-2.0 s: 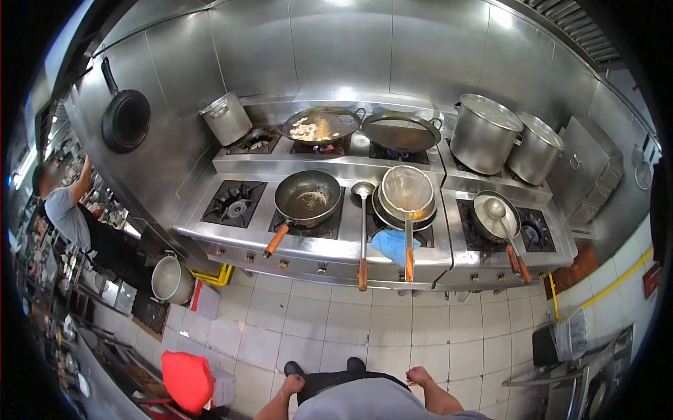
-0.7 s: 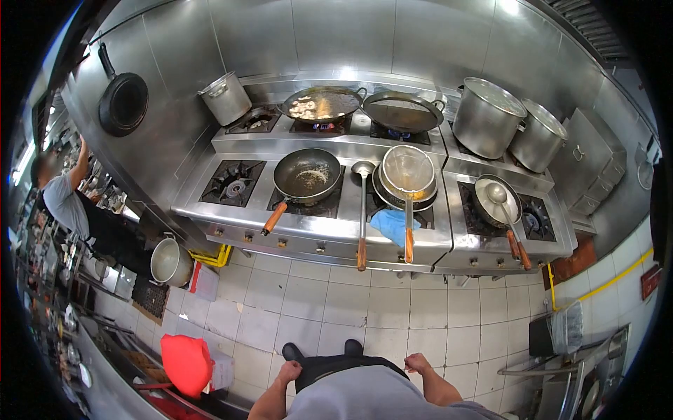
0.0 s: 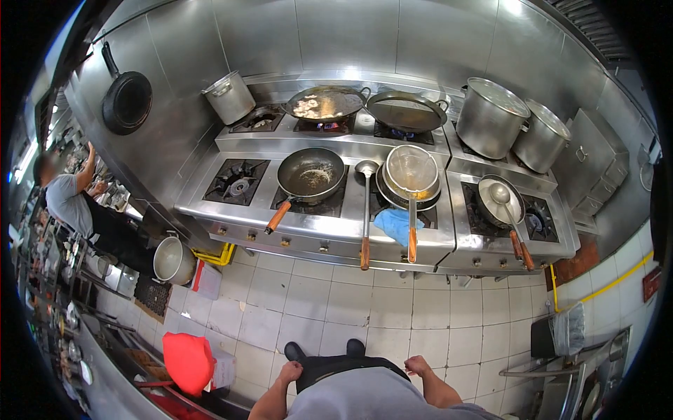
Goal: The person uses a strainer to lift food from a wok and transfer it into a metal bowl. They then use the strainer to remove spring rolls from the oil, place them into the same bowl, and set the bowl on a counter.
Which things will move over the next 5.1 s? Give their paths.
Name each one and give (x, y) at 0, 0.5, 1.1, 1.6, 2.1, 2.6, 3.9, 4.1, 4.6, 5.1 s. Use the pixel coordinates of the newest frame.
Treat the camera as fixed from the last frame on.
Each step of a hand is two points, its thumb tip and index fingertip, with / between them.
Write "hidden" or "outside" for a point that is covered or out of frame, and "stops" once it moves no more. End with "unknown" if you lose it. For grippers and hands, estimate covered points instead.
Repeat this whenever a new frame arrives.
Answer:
right hand: (405, 361)/(405, 363) (405, 360)/(404, 362) (405, 360)/(404, 362) (405, 360)/(404, 362) (405, 360)/(404, 362) (404, 361)/(404, 363) (401, 355)/(400, 357) (403, 355)/(402, 357) (404, 355)/(403, 356) (420, 289)/(411, 293)

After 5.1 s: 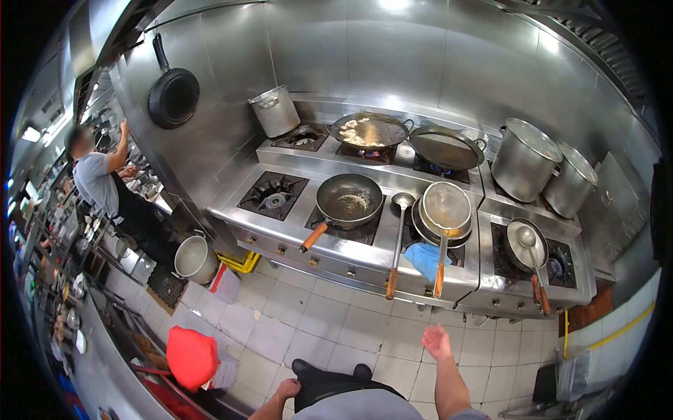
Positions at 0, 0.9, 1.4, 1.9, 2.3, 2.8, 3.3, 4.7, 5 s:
mesh strainer with wooden handle: (447, 207) (440, 180) (394, 117) (369, 128) (380, 127) (371, 132) (365, 126) (376, 120) (366, 126)
pale fried meat pieces: (353, 133) (353, 133) (353, 133) (353, 133) (353, 133) (346, 132) (338, 131) (338, 128) (333, 125)
left hand: (299, 382)/(298, 383) (268, 364)/(268, 364) (246, 361)/(248, 363) (264, 358)/(267, 364) (264, 341)/(262, 345) (253, 345)/(255, 349) (152, 199)/(171, 215) (256, 345)/(257, 348) (254, 364)/(256, 369)
right hand: (439, 324)/(430, 327) (417, 247)/(415, 248) (398, 168)/(401, 162) (394, 154)/(394, 146) (402, 153)/(403, 148) (373, 155)/(373, 157) (365, 154)/(368, 150) (365, 140)/(367, 140) (363, 147)/(364, 145)

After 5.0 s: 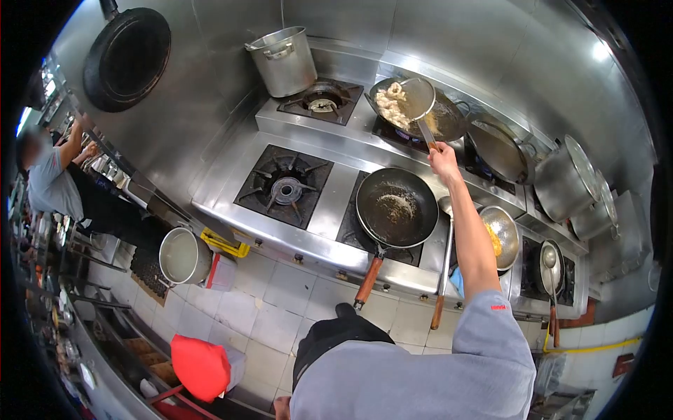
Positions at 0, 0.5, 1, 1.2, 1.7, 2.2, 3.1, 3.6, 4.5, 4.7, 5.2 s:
mesh strainer with wooden handle: (414, 100) (428, 90) (435, 113) (427, 116) (410, 98) (408, 87) (404, 82) (423, 91) (415, 114) (407, 106) (408, 98)
left hand: (286, 394)/(290, 398) (282, 362)/(283, 362) (277, 383)/(281, 384) (276, 373)/(277, 373) (281, 382)/(282, 382) (280, 372)/(282, 372) (280, 376)/(281, 376) (279, 374)/(280, 373) (285, 376)/(286, 378) (283, 374)/(284, 374) (288, 383)/(291, 385)
right hand: (432, 147)/(431, 143) (465, 165)/(469, 151) (474, 177)/(474, 166) (450, 169)/(448, 164) (428, 151)/(431, 143) (445, 170)/(447, 155) (449, 161)/(451, 145) (454, 158)/(457, 144) (440, 157)/(438, 156) (422, 148)/(421, 148) (428, 157)/(429, 148)

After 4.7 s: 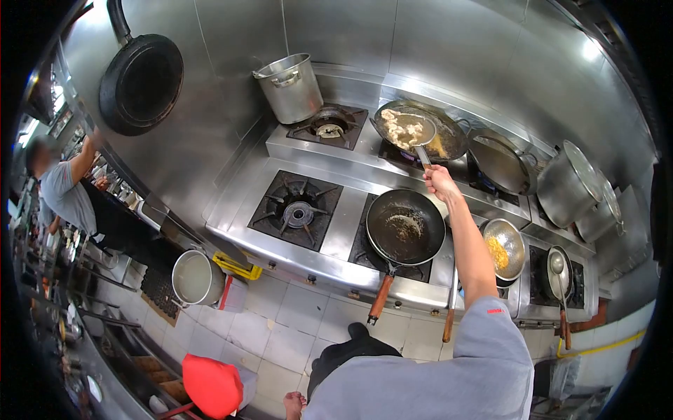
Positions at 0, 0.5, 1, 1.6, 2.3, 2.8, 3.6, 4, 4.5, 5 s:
mesh strainer with wooden handle: (410, 129) (411, 121) (412, 110) (417, 113) (429, 117) (421, 120) (424, 136) (416, 128) (414, 124) (413, 129)
right hand: (426, 169)/(425, 168) (432, 177)/(433, 168) (449, 189)/(450, 173) (455, 197)/(456, 181) (448, 174)/(451, 162) (443, 173)/(444, 164) (439, 178)/(438, 178) (433, 179)/(432, 173) (442, 195)/(444, 184) (454, 206)/(455, 192)

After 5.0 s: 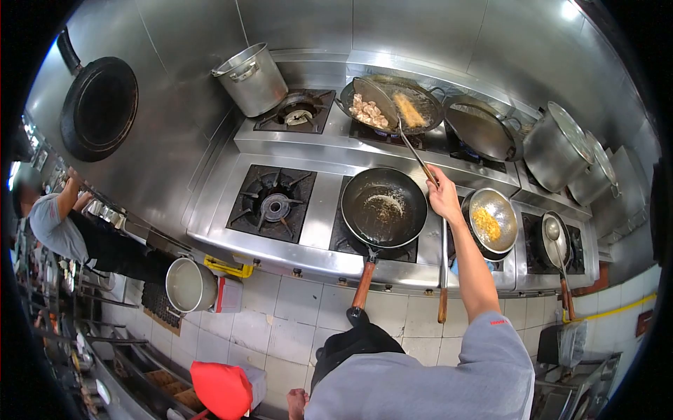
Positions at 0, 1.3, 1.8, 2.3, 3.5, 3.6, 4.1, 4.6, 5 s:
mesh strainer with wooden handle: (376, 104) (373, 100) (410, 97) (404, 107) (380, 96) (381, 95) (380, 95) (387, 92) (396, 88)
right hand: (432, 181)/(430, 166) (434, 176)/(433, 161) (455, 172)/(457, 156) (435, 161)/(435, 153) (430, 171)/(431, 155) (432, 172)/(434, 156) (441, 176)/(440, 158) (445, 176)/(445, 159) (451, 168)/(450, 152)

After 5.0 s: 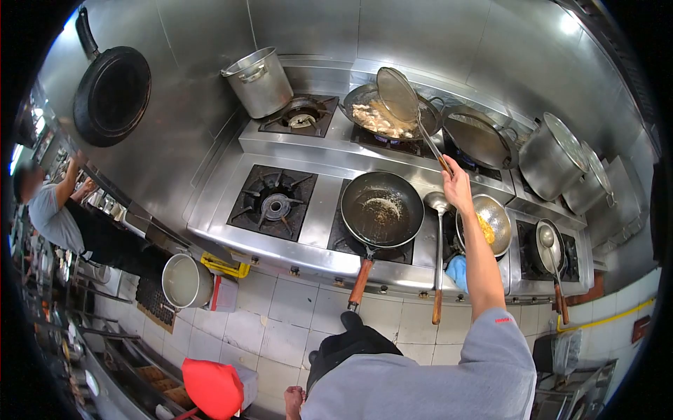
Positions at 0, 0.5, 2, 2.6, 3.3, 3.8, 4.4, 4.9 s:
mesh strainer with wooden handle: (397, 94) (389, 107) (386, 107) (383, 105) (380, 105) (403, 92) (422, 111) (403, 119)
right hand: (447, 171)/(447, 156) (440, 166)/(438, 151) (423, 163)/(421, 153) (427, 171)/(427, 157) (439, 175)/(436, 157) (447, 165)/(447, 148) (443, 155)/(444, 146) (440, 155)/(438, 151)

